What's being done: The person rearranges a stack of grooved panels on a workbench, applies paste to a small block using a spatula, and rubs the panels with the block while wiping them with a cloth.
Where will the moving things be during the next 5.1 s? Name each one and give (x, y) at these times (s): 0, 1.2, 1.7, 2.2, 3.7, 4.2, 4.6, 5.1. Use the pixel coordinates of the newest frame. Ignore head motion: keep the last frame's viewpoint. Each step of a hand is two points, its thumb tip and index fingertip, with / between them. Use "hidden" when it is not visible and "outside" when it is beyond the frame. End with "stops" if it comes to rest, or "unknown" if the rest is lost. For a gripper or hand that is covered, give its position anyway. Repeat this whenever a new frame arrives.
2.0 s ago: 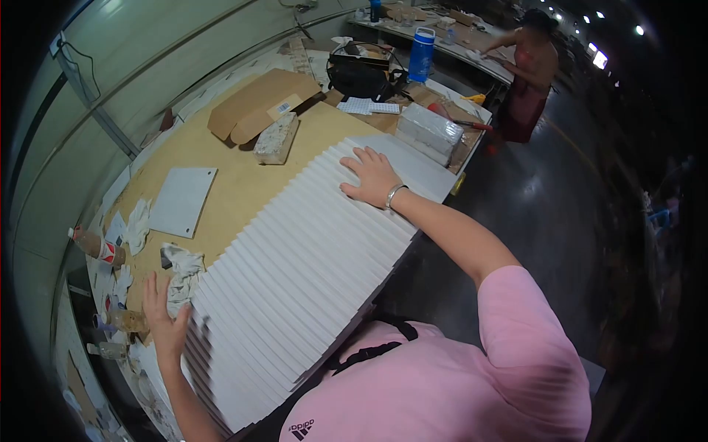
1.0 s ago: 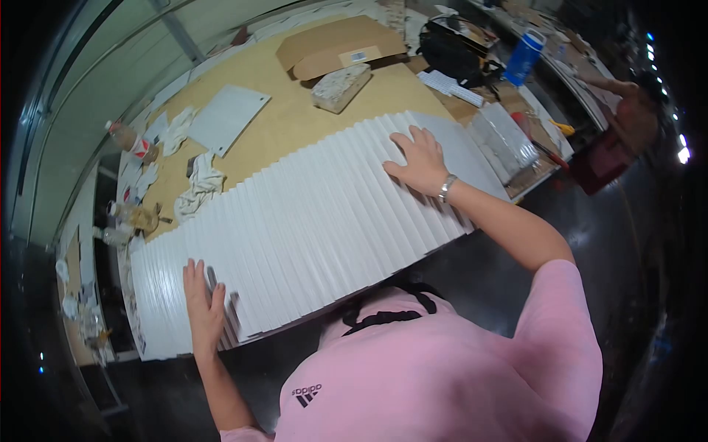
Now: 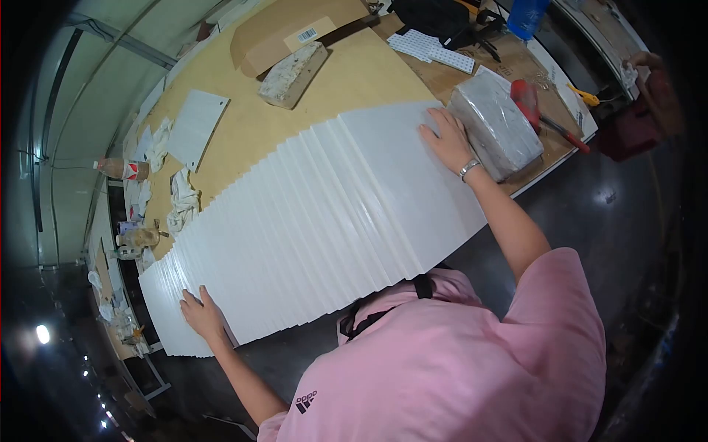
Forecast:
large stack of white panels: (330, 221) (298, 245) (302, 240) (325, 220) (422, 169) (423, 178) (395, 193) (329, 261)
left hand: (201, 288)/(183, 290) (189, 286)/(182, 297) (196, 287)/(196, 294) (202, 296)/(197, 264) (318, 241)/(276, 203) (326, 237)/(285, 209) (307, 251)/(277, 225) (169, 321)/(158, 316)
right hand: (421, 129)/(430, 111) (401, 131)/(408, 110) (406, 126)/(411, 107) (416, 110)/(418, 104) (499, 68)/(483, 71) (512, 72)/(500, 81) (519, 71)/(507, 82) (523, 108)/(507, 96)

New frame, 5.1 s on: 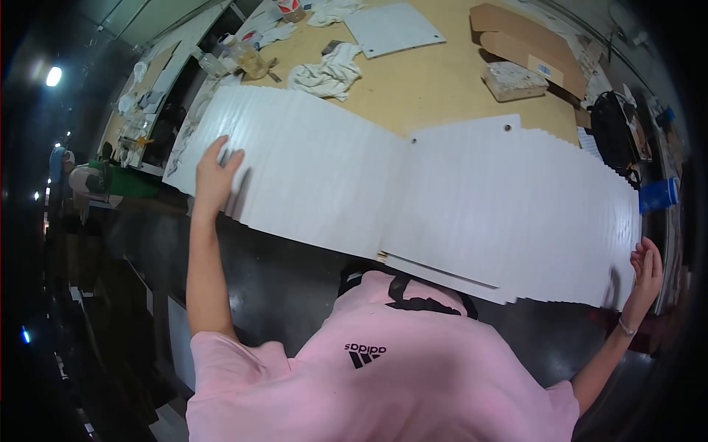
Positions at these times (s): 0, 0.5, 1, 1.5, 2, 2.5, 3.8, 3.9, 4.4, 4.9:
small stack of white panels: (301, 171) (280, 164) (293, 154) (410, 167) (363, 175) stops
left hand: (239, 152)/(225, 137) (204, 150)/(207, 155) (221, 180)/(227, 158) (332, 208)/(326, 179) (352, 180)/(354, 159) (524, 138)/(503, 135) (339, 71)/(345, 50) (256, 100)/(260, 87) (175, 170)/(179, 167) (193, 164)/(190, 164)
right hand: (650, 252)/(645, 240) (312, 226)/(327, 194) (311, 220)/(340, 195) (467, 243)/(483, 227) (493, 313)/(524, 322) (503, 285)/(506, 282) (483, 322)/(511, 315) (476, 322)/(509, 310) (305, 251)/(302, 237) (202, 176)/(202, 172)

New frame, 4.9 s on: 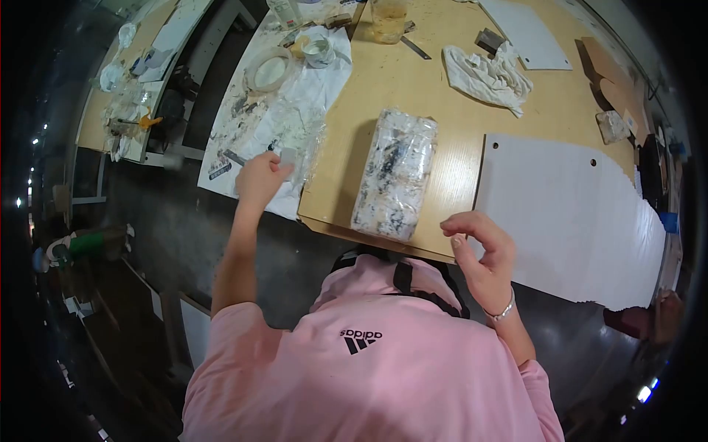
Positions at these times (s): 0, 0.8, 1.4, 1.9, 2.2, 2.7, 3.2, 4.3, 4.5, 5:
small gray block: (287, 158) (323, 116) (375, 65) (374, 62) (361, 67) (354, 58) (347, 50) (322, 46) stops
small black-handled spatula: hidden (269, 145) (269, 145) (270, 142) (265, 138) (296, 39) (328, 47) (292, 54) (290, 49) (303, 55)
left hand: (286, 167)/(276, 165) (310, 127)/(330, 129) (297, 45)/(298, 43) (269, 149)/(264, 148) (261, 145)/(257, 148) (290, 38)/(289, 36) (305, 44)/(305, 45) (280, 59)/(281, 62) (282, 57)/(284, 59) (294, 61)/(296, 64)
right hand: (455, 239)/(452, 230) (329, 122)/(313, 117) (387, 65)/(375, 66) (383, 68)/(372, 65) (371, 72)/(362, 73) (364, 59)/(359, 65) (357, 50)/(353, 54) (333, 41)/(325, 50) stops

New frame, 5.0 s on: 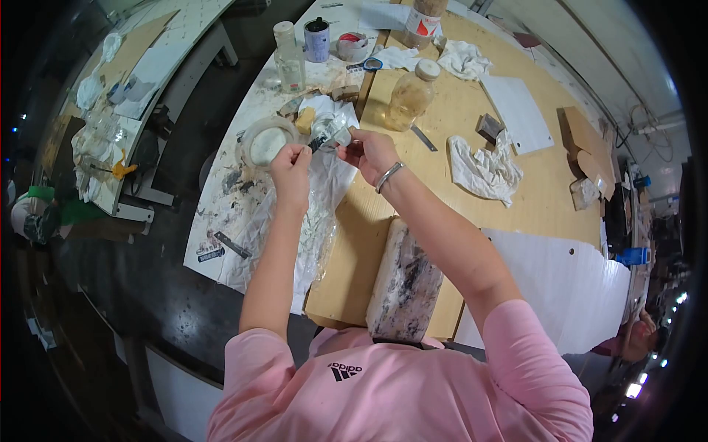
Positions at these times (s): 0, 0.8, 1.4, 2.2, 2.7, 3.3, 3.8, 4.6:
small gray block: (340, 131) (352, 133) (340, 137) (357, 149) (281, 218) (322, 210) (483, 245) (588, 288)
crumpled white cloth: (485, 169) (485, 169) (485, 169) (485, 169) (484, 167) (561, 195) (596, 307) (609, 316)
left hand: (306, 147)/(308, 150) (305, 137)/(307, 140) (310, 139)/(311, 141) (348, 159)/(358, 152) (274, 226)/(279, 214) (312, 220)/(326, 200) (479, 256)/(484, 229) (583, 293)/(591, 284)
right hand: (349, 129)/(342, 135) (362, 139)/(351, 141) (351, 135)/(344, 142) (370, 163)/(355, 159) (478, 172)/(497, 162) (567, 189)/(567, 177) (583, 312)/(595, 304) (606, 312)/(608, 310)

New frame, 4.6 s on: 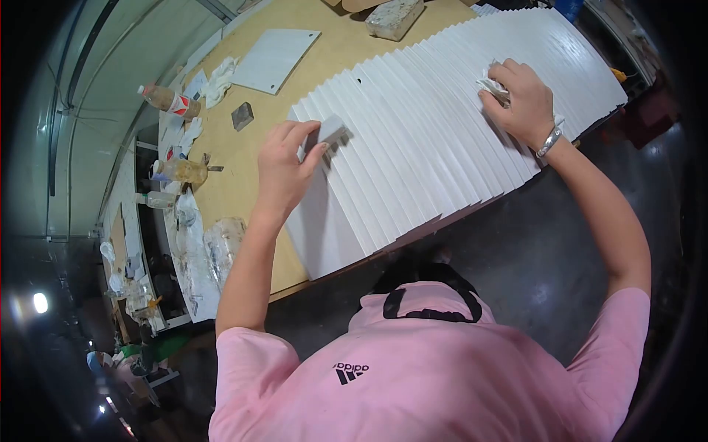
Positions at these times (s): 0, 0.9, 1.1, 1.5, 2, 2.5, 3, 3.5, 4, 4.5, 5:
small gray block: (325, 131) (343, 74) (332, 54) (361, 53) (361, 39) (312, 74) (280, 92) (327, 148) (390, 248) (430, 250) (383, 100)
crumpled white cloth: (500, 91) (485, 119) (479, 113) (503, 85) (532, 82) (530, 81) (529, 80) (527, 79) (528, 83) (576, 120) (576, 120)
left hand: (321, 145)/(314, 127) (336, 83)/(333, 65) (330, 62)/(324, 49) (354, 59)/(350, 44) (359, 49)/(355, 38) (306, 83)/(302, 69) (279, 102)/(273, 91) (318, 158)/(312, 140) (379, 259)/(379, 243) (415, 258)/(418, 246) (380, 113)/(370, 95)
right hand: (485, 91)/(494, 83) (424, 137)/(415, 126) (418, 142)/(411, 137) (499, 87)/(489, 74) (524, 81)/(527, 70) (524, 81)/(527, 70) (524, 79)/(528, 69) (524, 81)/(530, 74) stops

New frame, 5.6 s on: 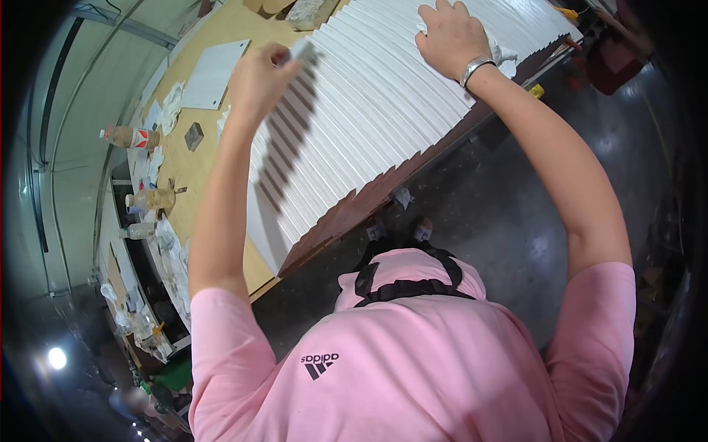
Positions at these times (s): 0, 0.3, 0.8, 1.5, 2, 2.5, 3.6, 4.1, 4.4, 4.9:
small gray block: (297, 53) (425, 199) (437, 161) (366, 30) (414, 51) (379, 12) outside outside outside outside
crumpled white cloth: (498, 55) (500, 57) (501, 57) (477, 10) outside outside stops
left hand: (298, 63)/(282, 60) (413, 214)/(411, 195) (423, 178)/(419, 158) (360, 42)/(355, 27) (404, 50)/(396, 33) (378, 24)/(369, 12) outside outside outside outside
right hand: (427, 35)/(432, 26) (428, 34)/(431, 26) (427, 34)/(431, 27) (471, 12)/outside outside outside stops

